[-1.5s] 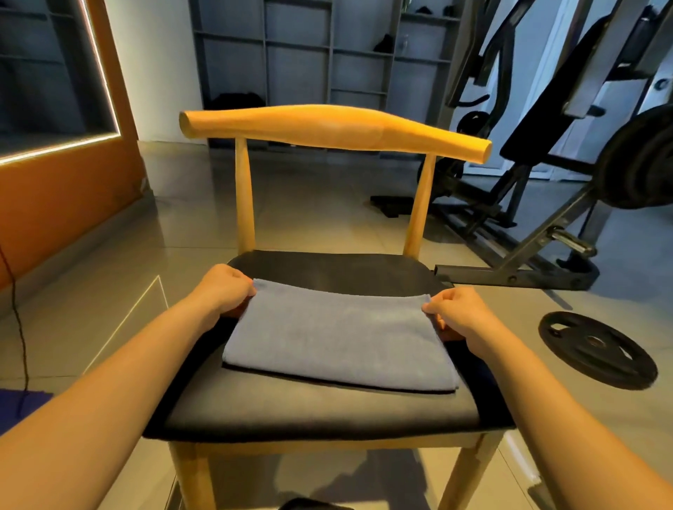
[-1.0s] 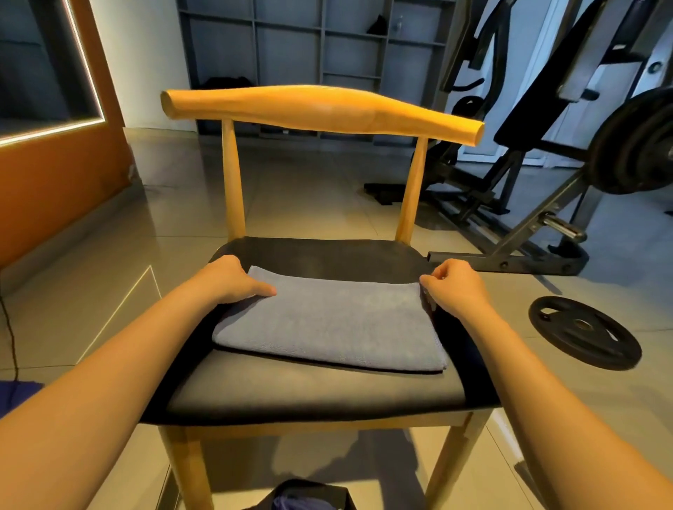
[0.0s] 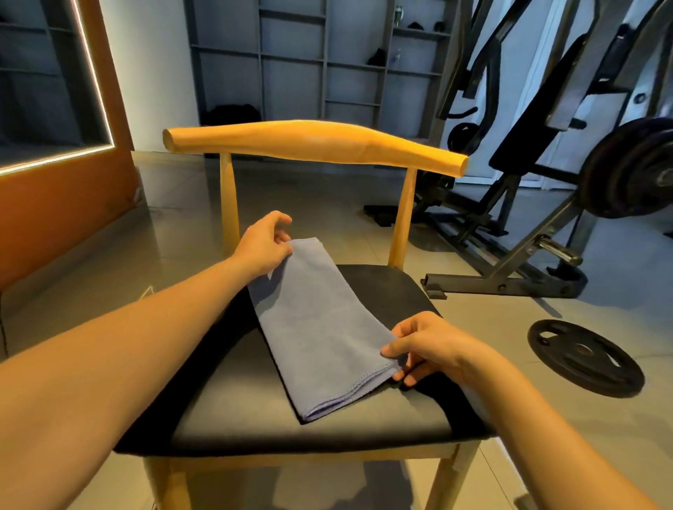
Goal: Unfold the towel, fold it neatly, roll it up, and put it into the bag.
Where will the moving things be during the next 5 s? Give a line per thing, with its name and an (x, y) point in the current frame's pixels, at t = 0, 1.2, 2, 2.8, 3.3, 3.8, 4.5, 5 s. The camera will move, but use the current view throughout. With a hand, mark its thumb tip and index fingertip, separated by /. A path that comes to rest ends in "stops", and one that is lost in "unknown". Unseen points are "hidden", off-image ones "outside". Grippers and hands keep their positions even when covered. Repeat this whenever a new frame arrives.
blue towel with lettering: (321, 328) (306, 351) (292, 350) (293, 346) (297, 352) stops
left hand: (293, 251)/(291, 226) (263, 377)/(267, 374) (237, 371)/(241, 376) (237, 365)/(237, 371) (251, 361)/(247, 364) (246, 359)/(248, 367) (251, 377)/(255, 348) (263, 329)/(249, 339)
right hand: (382, 351)/(384, 353) (363, 405)/(358, 376) (348, 382)/(367, 399) (339, 380)/(346, 385) (340, 378)/(338, 379) (342, 378)/(345, 380) (334, 392)/(343, 369) (341, 350)/(351, 357)

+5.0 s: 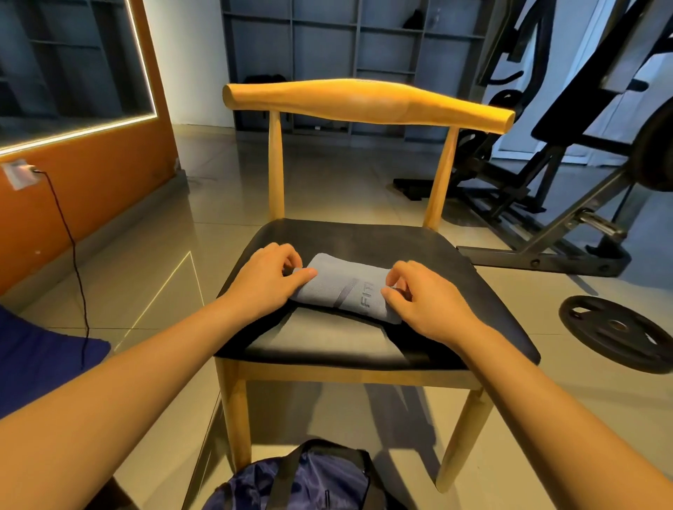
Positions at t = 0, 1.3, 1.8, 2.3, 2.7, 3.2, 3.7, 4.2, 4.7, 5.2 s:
blue towel with lettering: (347, 288) (361, 277) (362, 272) (356, 277) (372, 324) (401, 484) outside outside outside outside
navy duffel bag: (305, 483) (305, 483) (305, 483) (305, 483) (305, 483) (305, 483) (305, 483) (305, 483) outside outside
left hand: (314, 267)/(301, 275) (347, 267)/(350, 261) (357, 255)/(346, 268) (359, 259)/(336, 272) (368, 279)/(355, 293) (405, 416)/(380, 419) (397, 504)/(386, 484) outside (331, 504)/outside outside
right hand: (384, 287)/(393, 294) (379, 263)/(382, 283) (385, 256)/(387, 274) (385, 259)/(390, 282) (377, 306)/(373, 294) (389, 466)/(383, 452) outside outside outside outside

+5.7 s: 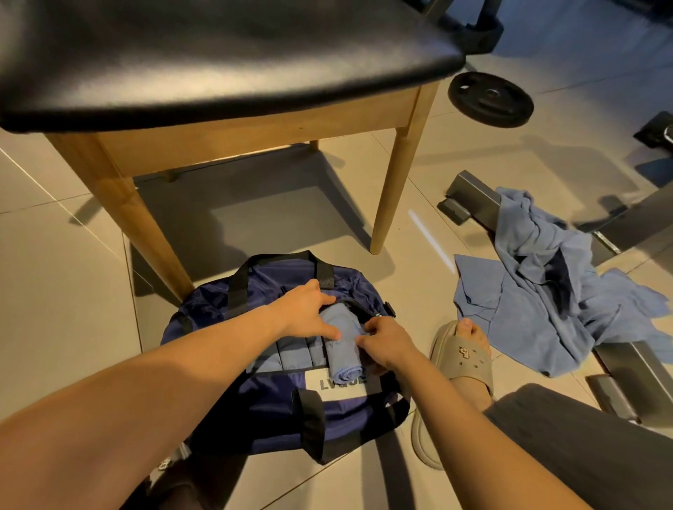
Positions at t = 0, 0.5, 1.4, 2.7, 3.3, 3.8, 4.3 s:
blue towel with lettering: (343, 343) (349, 346) (343, 329) hidden hidden hidden hidden
plain blue towel: (539, 250) (539, 250) (539, 250) (558, 227) (576, 152) (546, 15) outside
navy duffel bag: (289, 363) (289, 363) (288, 359) (264, 288) stops
left hand: (342, 336)/(335, 295) (351, 345)/(333, 306) (341, 325)/(334, 300) (565, 240)/(552, 243) (626, 72)/(626, 82) outside unknown
right hand: (360, 339)/(367, 337) (374, 379)/(376, 382) (384, 341)/(381, 346) (548, 270)/(581, 271) (601, 141)/(590, 148) outside unknown

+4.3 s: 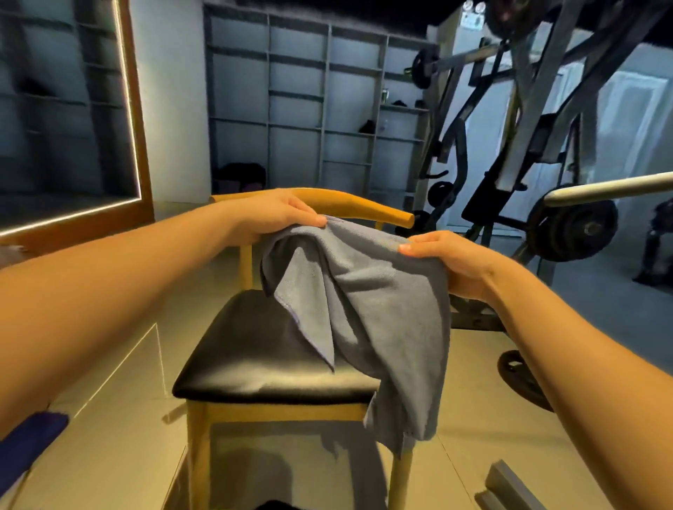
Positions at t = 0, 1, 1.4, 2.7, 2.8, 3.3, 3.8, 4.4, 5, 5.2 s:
plain blue towel: (373, 305) (293, 320) (306, 344) (319, 353) (318, 354) (316, 352) (332, 332) (311, 343) stops
left hand: (326, 219)/(327, 234) (261, 281)/(259, 293) (248, 353)/(250, 335) (253, 387)/(247, 378) (245, 394)/(233, 388) (236, 340)/(233, 345) (246, 295)/(248, 296) (314, 314)/(319, 316) stops
right hand: (395, 250)/(394, 262) (328, 295)/(330, 295) (377, 332)/(371, 334) (378, 340)/(388, 357) (372, 332)/(383, 351) (374, 334)/(385, 345) (390, 244)/(385, 246) (338, 307)/(330, 307) (330, 316)/(319, 312) (325, 317)/(317, 313)

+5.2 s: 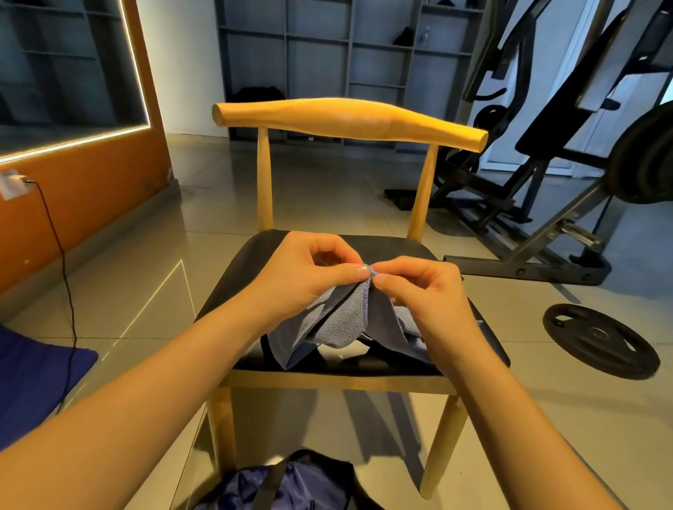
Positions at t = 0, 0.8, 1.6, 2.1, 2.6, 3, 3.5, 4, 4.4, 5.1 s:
plain blue towel: (355, 319) (359, 322) (383, 313) (394, 308) (392, 316) (424, 343) (411, 351) (409, 338) (404, 341) (394, 333)
left hand: (366, 266)/(365, 266) (374, 269)/(372, 270) (342, 312)/(343, 309) (285, 314)/(289, 314) (331, 243)/(333, 241) (425, 298)/(424, 305) (415, 313)/(413, 318) (417, 292)/(418, 294) (404, 287)/(407, 283) (361, 258)/(362, 254)
right hand: (376, 273)/(365, 269) (384, 275)/(375, 268) (410, 277)/(405, 274) (470, 275)/(479, 276) (472, 334)/(465, 328) (489, 360)/(481, 355) (477, 290)/(479, 328) (455, 283)/(452, 302) (420, 284)/(421, 304) (461, 246)/(446, 265)

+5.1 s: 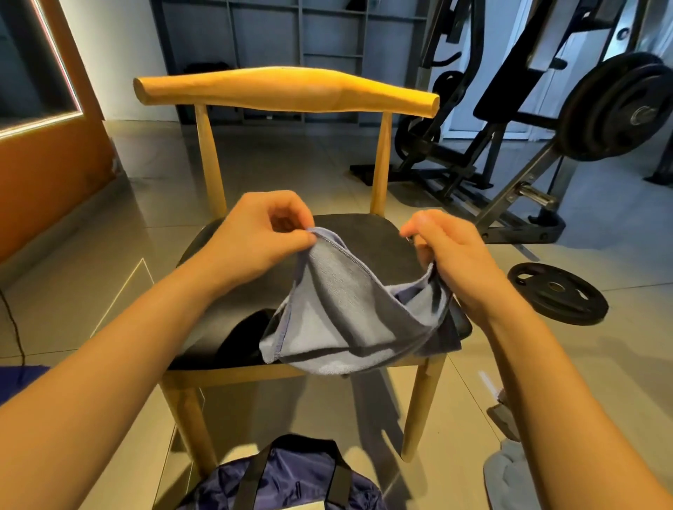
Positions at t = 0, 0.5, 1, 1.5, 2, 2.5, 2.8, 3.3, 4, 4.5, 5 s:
plain blue towel: (352, 313) (349, 295) (342, 290) (307, 196) (294, 247) (302, 265) (305, 290) (299, 291) (293, 274) (298, 276) (299, 282)
left hand: (312, 238)/(311, 234) (245, 231)/(244, 228) (227, 223)/(225, 220) (126, 86)/(130, 72) (34, 41)/(36, 26) (188, 152)/(188, 149) (219, 202)/(219, 204) (232, 222)/(232, 219) (301, 292)/(294, 266) (301, 291)/(294, 267) (235, 292)/(220, 293)
right hand: (413, 216)/(400, 238) (444, 249)/(432, 238) (448, 236)/(445, 231) (457, 75)/(447, 71) outside (405, 134)/(407, 131) (380, 188)/(378, 190) (360, 222)/(359, 219) (371, 303)/(373, 316) (399, 316)/(403, 321) (393, 291)/(394, 296)

